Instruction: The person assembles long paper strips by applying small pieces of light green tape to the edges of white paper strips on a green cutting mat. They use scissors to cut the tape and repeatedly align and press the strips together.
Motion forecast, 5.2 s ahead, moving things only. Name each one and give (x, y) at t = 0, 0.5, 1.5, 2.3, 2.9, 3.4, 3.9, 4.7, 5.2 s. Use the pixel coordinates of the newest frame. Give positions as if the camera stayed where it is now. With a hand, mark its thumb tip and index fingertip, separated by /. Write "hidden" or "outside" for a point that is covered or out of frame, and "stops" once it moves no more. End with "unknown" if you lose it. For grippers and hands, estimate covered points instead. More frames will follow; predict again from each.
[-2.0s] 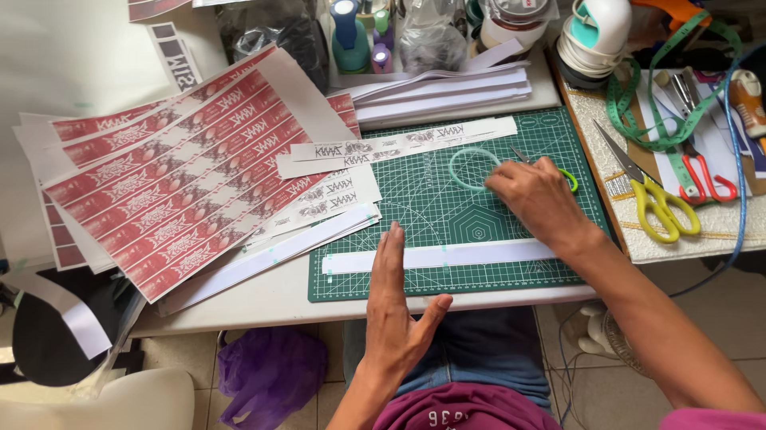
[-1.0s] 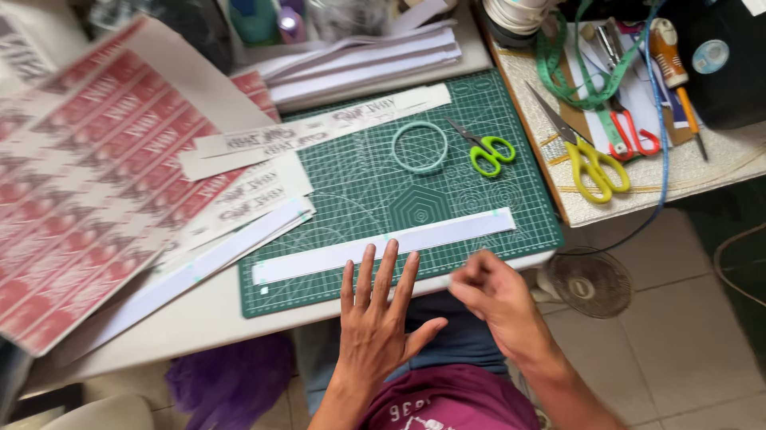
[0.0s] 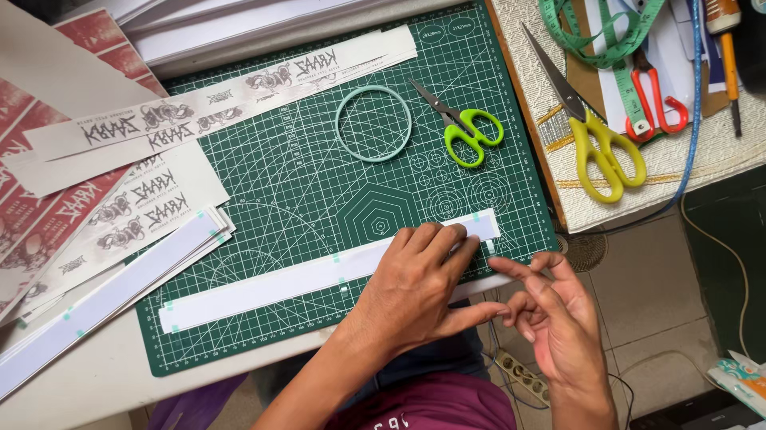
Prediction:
left hand: (501, 313)/(468, 241) (498, 309)/(470, 238) (505, 322)/(472, 239) (501, 340)/(462, 240) stops
right hand: (536, 276)/(535, 267) (529, 269)/(529, 262) (534, 265)/(535, 255) (495, 246)/(489, 227) (489, 246)/(489, 228) (501, 247)/(485, 232) (491, 251)/(484, 232) stops

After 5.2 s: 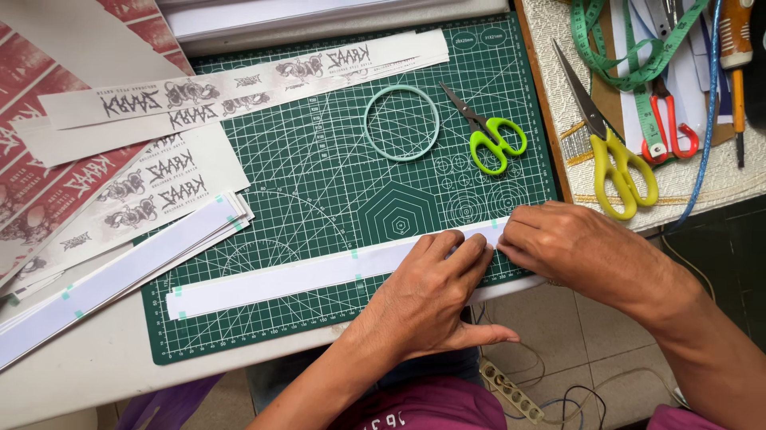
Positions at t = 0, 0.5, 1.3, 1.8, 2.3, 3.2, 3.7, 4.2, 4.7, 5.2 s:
long white paper strip with green tape tabs: (345, 266) (345, 266) (345, 266) (345, 266) (345, 266) (345, 266) (345, 266) (350, 264) (362, 285) (418, 298)
left hand: (514, 345)/(477, 253) (516, 345)/(480, 251) (394, 400)/(365, 370) (128, 355)/(121, 340) (145, 359)/(130, 335) (423, 341)/(404, 294) (461, 347)/(440, 277) (459, 350)/(440, 283) (368, 324)/(357, 277) (329, 303)/(332, 238)
right hand: (512, 257)/(508, 240) (515, 254)/(514, 237) (529, 238)/(521, 216) (486, 244)/(482, 219) (284, 308)/(275, 286) (521, 242)/(518, 213) (515, 246)/(511, 224) (517, 228)/(519, 217) (536, 259)/(532, 212) (617, 280)/(616, 211)

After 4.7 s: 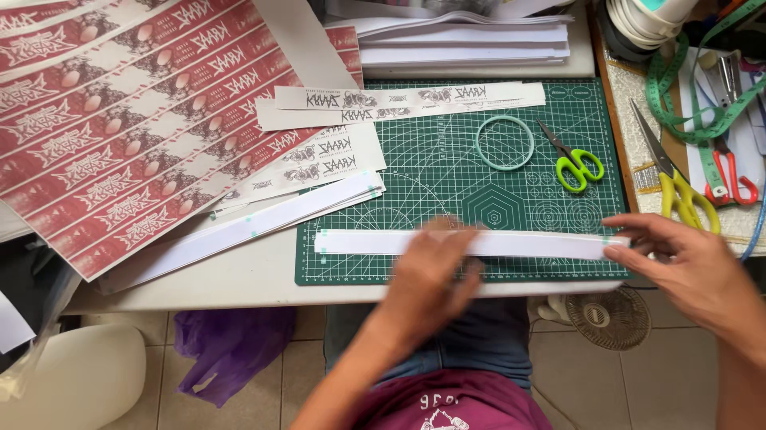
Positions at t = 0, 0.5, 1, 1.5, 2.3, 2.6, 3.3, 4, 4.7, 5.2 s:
long white paper strip with green tape tabs: (472, 244) (519, 254) (487, 206) (452, 240) (434, 241) stops
left hand: (478, 268)/(478, 228) (446, 251)/(464, 197) (378, 206)/(385, 200) (358, 259)/(373, 236) (401, 299)/(372, 257) (414, 299)/(387, 246) (592, 316)/(556, 243) (591, 315)/(552, 241) stops
right hand: (611, 253)/(609, 217) (684, 275)/(684, 218) (621, 208)/(621, 190) (579, 253)/(567, 242) (597, 259)/(588, 243) (594, 254)/(585, 236) (588, 258)/(581, 240) (576, 238)/(562, 219) stops

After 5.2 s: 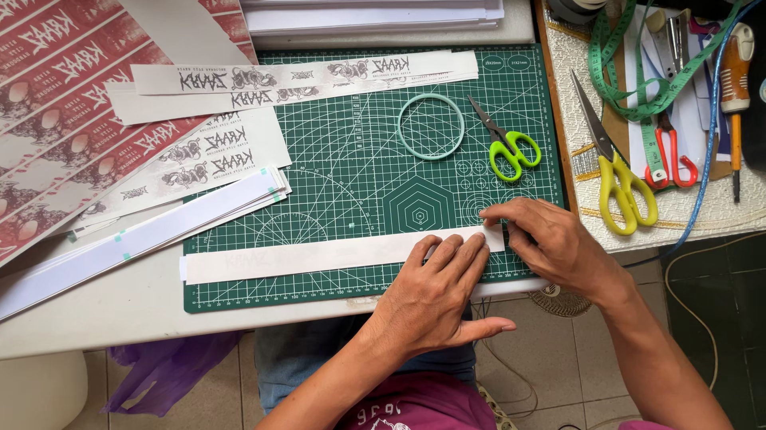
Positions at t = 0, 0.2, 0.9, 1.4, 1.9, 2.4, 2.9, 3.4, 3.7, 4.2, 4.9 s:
right hand: (506, 230)/(489, 212) (510, 233)/(488, 215) (515, 264)/(491, 241) (513, 255)/(486, 234) (518, 252)/(486, 228) (511, 286)/(494, 260) (494, 279)/(493, 256) (495, 256)/(493, 244) (494, 255)/(492, 241) (489, 250)/(491, 232) (496, 283)/(485, 251)

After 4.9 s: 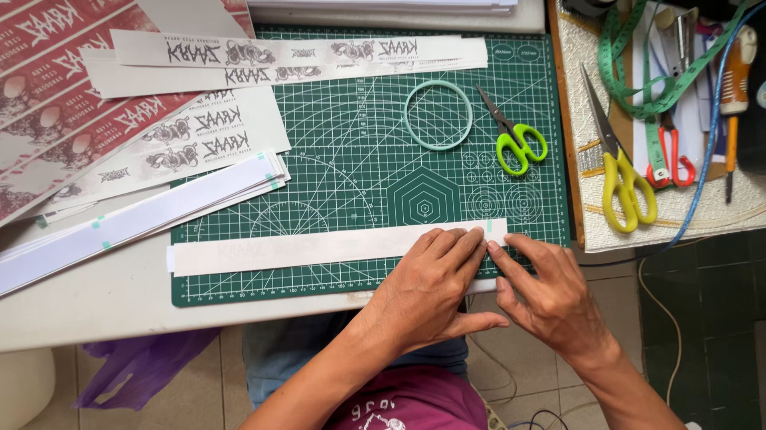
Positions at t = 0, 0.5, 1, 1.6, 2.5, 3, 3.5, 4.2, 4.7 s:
left hand: (507, 325)/(478, 239) (505, 322)/(478, 244) (407, 323)/(378, 255) (368, 336)/(326, 257) (365, 334)/(326, 258) (367, 332)/(327, 255) stops
right hand: (500, 278)/(491, 246) (506, 273)/(497, 240) (512, 247)/(500, 226) (370, 246)/(346, 215) (365, 245)/(344, 222) (365, 247)/(339, 223) (370, 269)/(335, 242) (381, 262)/(349, 234) (391, 266)/(353, 237)

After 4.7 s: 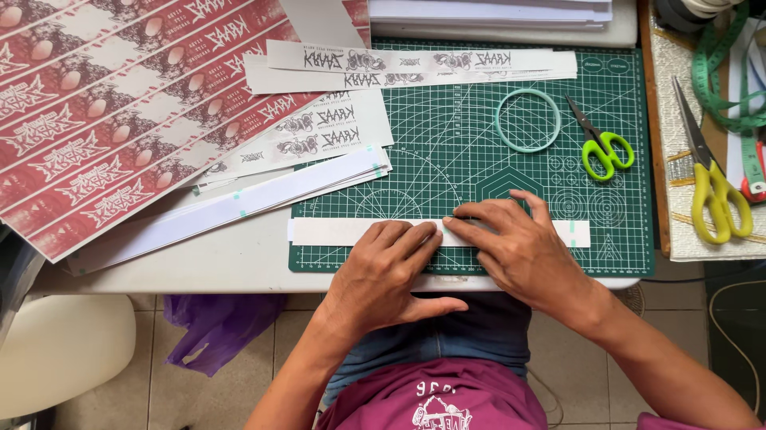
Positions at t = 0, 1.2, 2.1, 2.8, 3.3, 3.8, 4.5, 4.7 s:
left hand: (463, 308)/(432, 232) (461, 309)/(430, 234) (460, 313)/(426, 238) (459, 310)/(427, 237) (458, 309)/(427, 236) (457, 301)/(427, 241) (321, 305)/(272, 236) (319, 310)/(274, 236)
right hand: (481, 253)/(451, 222) (451, 253)/(452, 242) (447, 238)/(452, 223) (470, 256)/(451, 238) (473, 273)/(449, 246) (474, 254)/(454, 217) (310, 239)/(287, 219) (307, 238)/(283, 216)

